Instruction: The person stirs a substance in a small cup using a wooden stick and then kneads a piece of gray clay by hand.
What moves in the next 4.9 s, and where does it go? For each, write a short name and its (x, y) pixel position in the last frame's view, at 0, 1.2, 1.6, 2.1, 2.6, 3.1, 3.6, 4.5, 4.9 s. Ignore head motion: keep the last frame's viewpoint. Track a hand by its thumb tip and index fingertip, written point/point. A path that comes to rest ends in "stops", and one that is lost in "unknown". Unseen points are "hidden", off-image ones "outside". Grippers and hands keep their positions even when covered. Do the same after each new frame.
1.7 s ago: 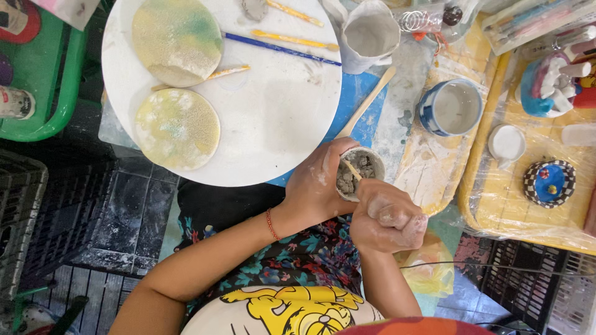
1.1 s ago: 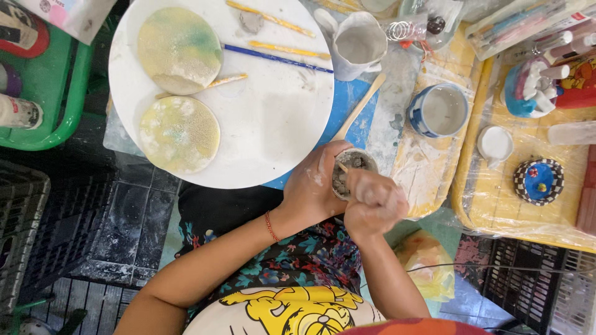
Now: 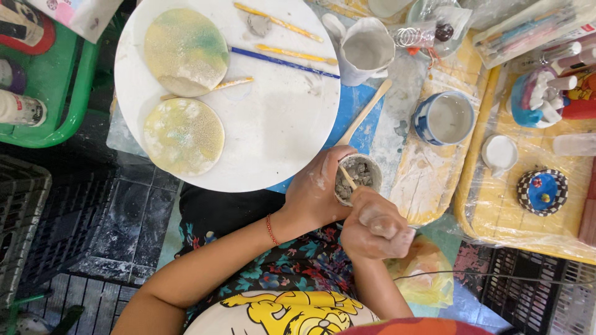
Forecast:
wooden stirring stick: (348, 179) (360, 167) (353, 171) (360, 188) (370, 173) (356, 174) (370, 184) (371, 180) (364, 172)
left hand: (361, 203)/(351, 150) (358, 207)/(356, 148) (363, 208)/(354, 147) (365, 209)/(356, 152) (366, 208)/(357, 149) (362, 208)/(354, 150) (353, 213)/(363, 149) (357, 215)/(365, 155) (355, 214)/(365, 156)
right hand: (405, 229)/(378, 230) (415, 204)/(403, 213) (395, 206)/(395, 215) (370, 260)/(374, 254) (374, 238)/(374, 232) (371, 222)/(374, 227) (381, 259)/(375, 249) (368, 252)/(367, 238) (352, 231)/(356, 226)

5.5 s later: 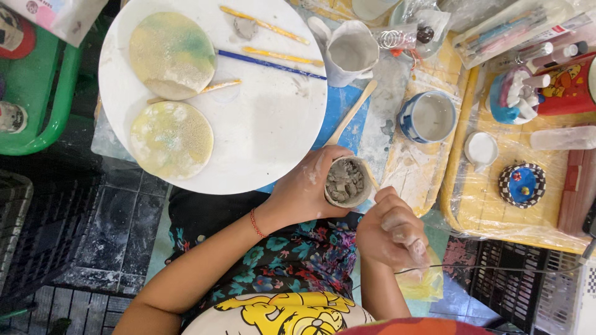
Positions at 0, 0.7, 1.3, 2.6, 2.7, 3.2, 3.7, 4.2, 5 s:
wooden stirring stick: (372, 179) (354, 173) (355, 175) (346, 169) (341, 176) (349, 176) (347, 168) (344, 166) (340, 168)
right hand: (414, 243)/(397, 237) (413, 230)/(387, 223) (343, 241)/(345, 230) (413, 157)/(401, 184) (396, 189)/(387, 209) (416, 244)/(383, 232) (398, 206)/(387, 215) (403, 191)/(386, 205) (401, 191)/(382, 206)

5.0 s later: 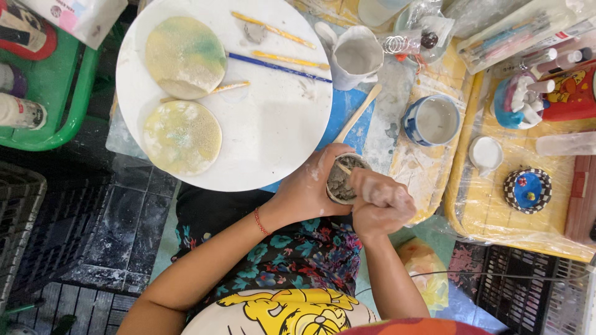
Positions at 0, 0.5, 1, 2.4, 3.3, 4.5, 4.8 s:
right hand: (405, 193)/(386, 208) (397, 190)/(385, 205) (416, 193)/(395, 206) (409, 208)/(390, 209) (408, 207)/(396, 213) (389, 207)/(381, 213) (397, 197)/(386, 208)

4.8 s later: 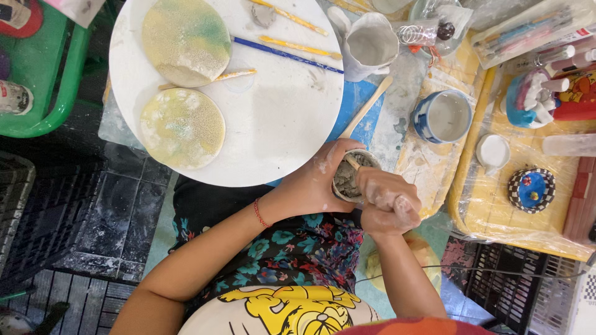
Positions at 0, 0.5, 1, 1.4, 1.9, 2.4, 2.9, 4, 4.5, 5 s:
wooden stirring stick: (353, 163) (356, 167) (361, 159) (361, 167) (358, 155) (357, 155) (355, 162) (353, 162) (362, 166) (372, 165)
right hand: (405, 197)/(392, 207) (416, 200)/(405, 204) (423, 177)/(413, 187) (443, 181)/(419, 195) (426, 145)/(417, 162) (405, 160)/(404, 177) (422, 152)/(419, 167) (421, 151)/(410, 173) (420, 194)/(405, 206) (442, 202)/(409, 208)

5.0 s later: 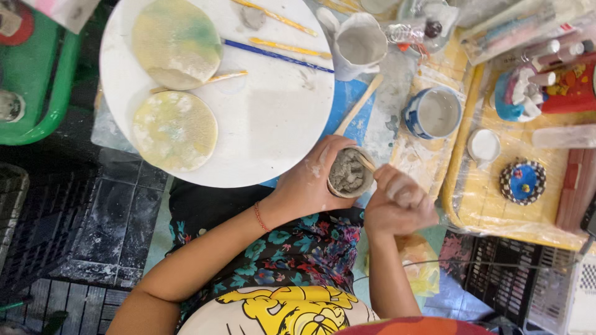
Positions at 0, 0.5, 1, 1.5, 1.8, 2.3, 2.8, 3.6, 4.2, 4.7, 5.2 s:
wooden stirring stick: (366, 164) (350, 157) (363, 183) (360, 179) (356, 176) (353, 172) (356, 172) (362, 173) (370, 183) (373, 171) (359, 158)
right hand: (435, 198)/(403, 205) (425, 146)/(410, 165) (417, 231)/(385, 230) (433, 187)/(410, 204) (434, 189)/(399, 210) (423, 168)/(394, 192) (420, 179)/(399, 203) (401, 215)/(371, 216) (365, 261)/(373, 249) (427, 216)/(394, 219) (440, 154)/(413, 178)

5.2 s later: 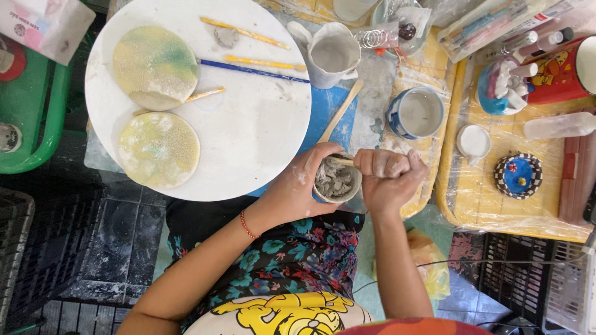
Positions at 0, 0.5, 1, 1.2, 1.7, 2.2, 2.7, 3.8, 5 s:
small cup of gray clay: (336, 179) (338, 178) (335, 177) (333, 176) (337, 179) (344, 179) (344, 181) (343, 180) (342, 190)
wooden stirring stick: (343, 161) (348, 188) (331, 189) (330, 174) (360, 188) (361, 176) (362, 191) (358, 182) (352, 185)
left hand: (340, 205)/(339, 149) (343, 205)/(338, 148) (337, 200)/(333, 147) (342, 203)/(328, 147) (337, 209)/(329, 144) (348, 209)/(344, 151) (349, 209)/(340, 152) (351, 208)/(338, 151) (342, 219)/(346, 162)
right hand: (420, 151)/(397, 177) (421, 217)/(402, 230) (335, 236)/(337, 238) (368, 177)/(360, 191) (436, 223)/(394, 233) (445, 180)/(412, 201) (427, 250)/(389, 249) (413, 231)/(381, 232) (432, 154)/(416, 194)

